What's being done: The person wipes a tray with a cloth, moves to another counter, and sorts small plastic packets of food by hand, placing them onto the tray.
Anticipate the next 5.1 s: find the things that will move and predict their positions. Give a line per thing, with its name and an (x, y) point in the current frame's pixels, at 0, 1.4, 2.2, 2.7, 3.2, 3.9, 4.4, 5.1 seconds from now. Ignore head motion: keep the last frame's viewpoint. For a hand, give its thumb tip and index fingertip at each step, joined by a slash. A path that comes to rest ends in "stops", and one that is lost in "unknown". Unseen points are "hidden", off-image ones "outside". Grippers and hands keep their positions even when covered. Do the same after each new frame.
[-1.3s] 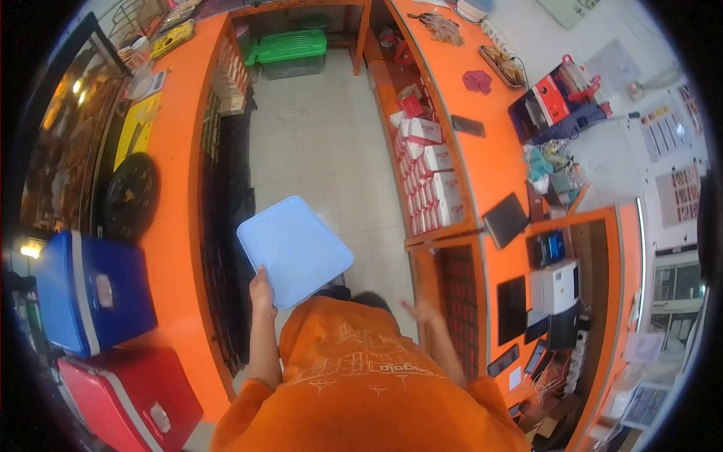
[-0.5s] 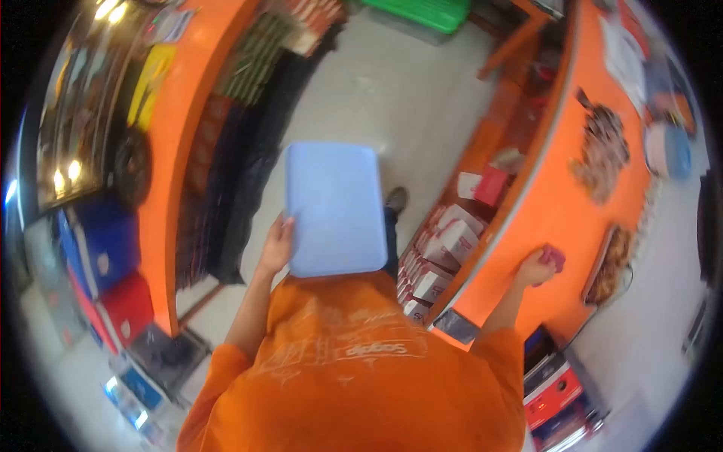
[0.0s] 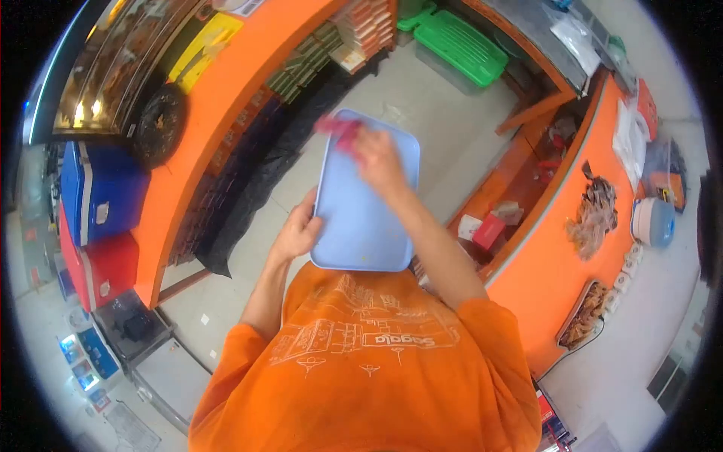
light blue plastic tray: (366, 194) (181, 192) (169, 207) (157, 218) (192, 202) (222, 208) (211, 228) (216, 210)
dark pink cloth: (342, 132) (245, 230) (189, 349) (148, 222) (168, 234) (245, 178) (206, 178) (190, 178)
left hand: (316, 220)/(327, 190) (168, 234)/(167, 215) (152, 253)/(151, 237) (153, 264)/(146, 243) (178, 240)/(181, 226) (199, 227)/(202, 216) (189, 238)/(188, 226) (191, 230)/(190, 216)
right hand: (356, 155)/(351, 146) (249, 236)/(242, 229) (180, 288)/(186, 246) (170, 249)/(150, 242) (182, 254)/(171, 237) (250, 202)/(245, 190) (219, 180)/(211, 170) (203, 188)/(203, 161)

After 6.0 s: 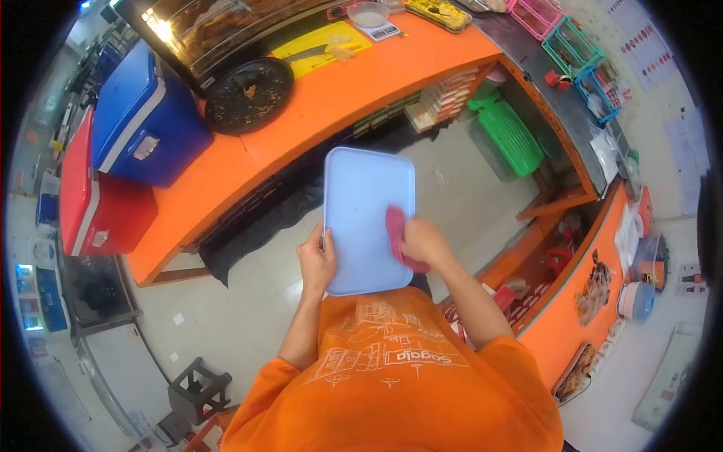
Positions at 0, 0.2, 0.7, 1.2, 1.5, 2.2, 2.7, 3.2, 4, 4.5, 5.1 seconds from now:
light blue plastic tray: (369, 220) (374, 215) (383, 199) (379, 214) (353, 167) (397, 220) (439, 172) (495, 108) (553, 345) (562, 356) (562, 356)
dark pink cloth: (401, 237) (404, 172) (396, 123) (371, 161) (366, 230) (362, 194) (396, 212) (396, 180) (608, 246) stops
left hand: (329, 232)/(326, 221) (325, 218)/(322, 205) (331, 194)/(330, 192) (335, 213)/(335, 211) (315, 194)/(315, 189) (359, 220)/(355, 212) (398, 177)/(390, 171) (452, 102)/(434, 99) (560, 323)/(560, 321) (609, 293)/(609, 292) (609, 306)/(608, 308)
right hand: (406, 225)/(414, 222) (413, 169)/(412, 155) (398, 154)/(395, 131) (385, 182)/(378, 167) (370, 246)/(374, 244) (377, 242)/(376, 218) (415, 234)/(420, 236) (471, 202)/(464, 210) (549, 362)/(538, 368) (601, 315)/(607, 312) (609, 312)/(612, 308)

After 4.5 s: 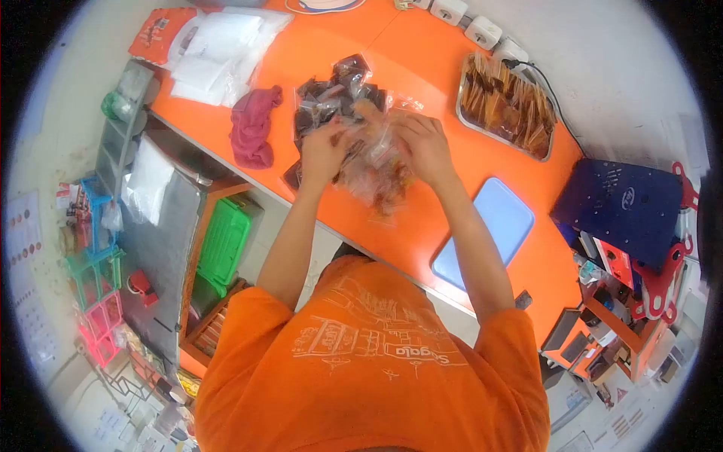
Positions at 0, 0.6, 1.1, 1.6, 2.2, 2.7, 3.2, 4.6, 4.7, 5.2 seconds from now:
bunch of small clear packets of brown sauce: hidden hidden hidden hidden hidden (402, 197) (403, 203) (432, 213) (435, 214) (483, 231)
left hand: (349, 134)/(346, 125) (386, 176)/(390, 165) (365, 140)/(359, 135) (382, 153)/(380, 143) (352, 126)/(346, 107) (408, 194)/(408, 173) (382, 180)/(386, 173) (420, 157)/(419, 150) (427, 160)/(427, 153) (483, 240)/(492, 220)
right hand: (403, 147)/(393, 127) (402, 187)/(391, 173) (427, 212)/(422, 200) (405, 186)/(401, 180) (384, 183)/(381, 163) (415, 209)/(413, 197) (420, 218)/(419, 209) (443, 229)/(450, 216) (441, 232)/(447, 222) (492, 243)/(495, 229)

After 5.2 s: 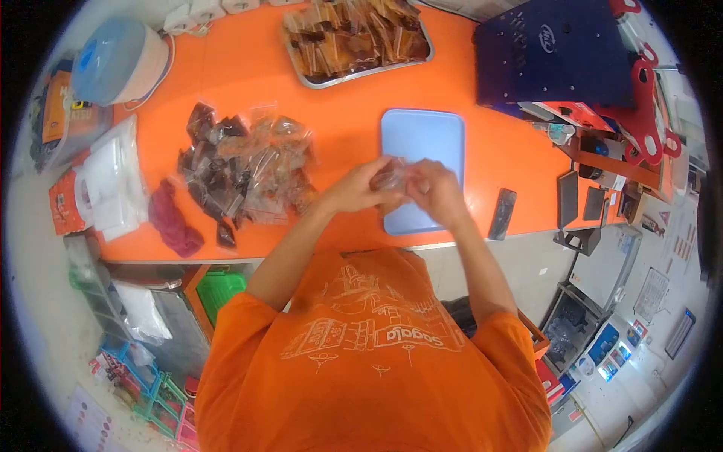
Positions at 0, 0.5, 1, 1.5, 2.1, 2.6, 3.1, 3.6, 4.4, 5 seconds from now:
bunch of small clear packets of brown sauce: (392, 183) (408, 128) (404, 128) (407, 130) (410, 132) (411, 145) (416, 145) (418, 144) (418, 145) (424, 151)
left hand: (398, 190)/(398, 162) (401, 139)/(385, 116) (397, 133)/(381, 122) (407, 146)/(394, 121) (411, 152)/(395, 114) (410, 145)/(398, 129) (411, 133)/(407, 122) (406, 132)/(396, 119) (396, 113)/(386, 105) (402, 122)/(402, 119)
right hand: (408, 188)/(402, 174) (420, 129)/(429, 109) (412, 141)/(419, 136) (419, 144)/(417, 143) (417, 163)/(417, 152) (428, 172)/(427, 166) (429, 161)/(430, 155) (430, 155)/(429, 148) (427, 151)/(426, 145) (438, 158)/(437, 150)

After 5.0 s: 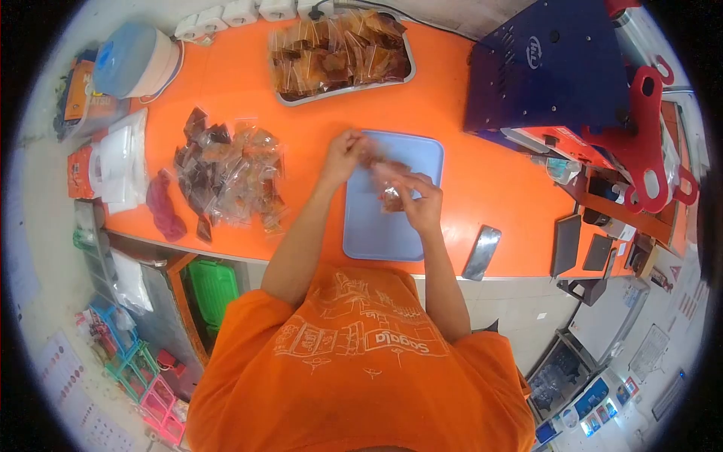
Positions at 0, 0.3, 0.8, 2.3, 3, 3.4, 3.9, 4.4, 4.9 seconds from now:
bunch of small clear packets of brown sauce: (385, 176) (373, 178) (372, 162) (374, 136) (384, 144) (383, 150) (383, 151) (381, 148) (382, 146)
left hand: (369, 144)/(370, 141) (364, 131)/(364, 121) (370, 178)/(351, 153) (349, 141)/(352, 96) (373, 139)/(361, 117) (375, 141)/(368, 113) (365, 162)/(360, 142) (375, 172)/(356, 145) (367, 164)/(357, 142)
right hand: (396, 184)/(397, 176) (379, 173)/(375, 171) (380, 173)/(392, 162) (368, 159)/(385, 149) (392, 150)/(402, 147) (390, 162)/(398, 161) (378, 180)/(396, 162) (402, 134)/(405, 120) (383, 180)/(390, 178)

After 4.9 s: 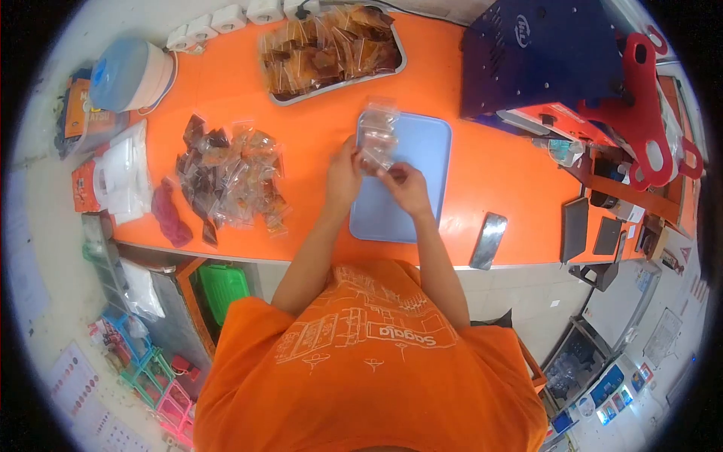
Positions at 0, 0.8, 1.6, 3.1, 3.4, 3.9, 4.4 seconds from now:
small bunch of clear packets of brown sauce: hidden hidden hidden hidden (270, 184) (265, 209) (303, 203)
left hand: (365, 158)/(353, 136) (361, 137)/(356, 125) (370, 143)/(360, 147) (224, 176)/(222, 166) (218, 162)/(216, 157) (238, 180)/(240, 173) (284, 163)/(286, 153)
right hand: (381, 172)/(389, 170) (386, 174)/(386, 170) (377, 175)/(400, 159) (255, 196)/(249, 186) (284, 183)/(279, 170) (278, 215)/(274, 211) (313, 216)/(315, 203)

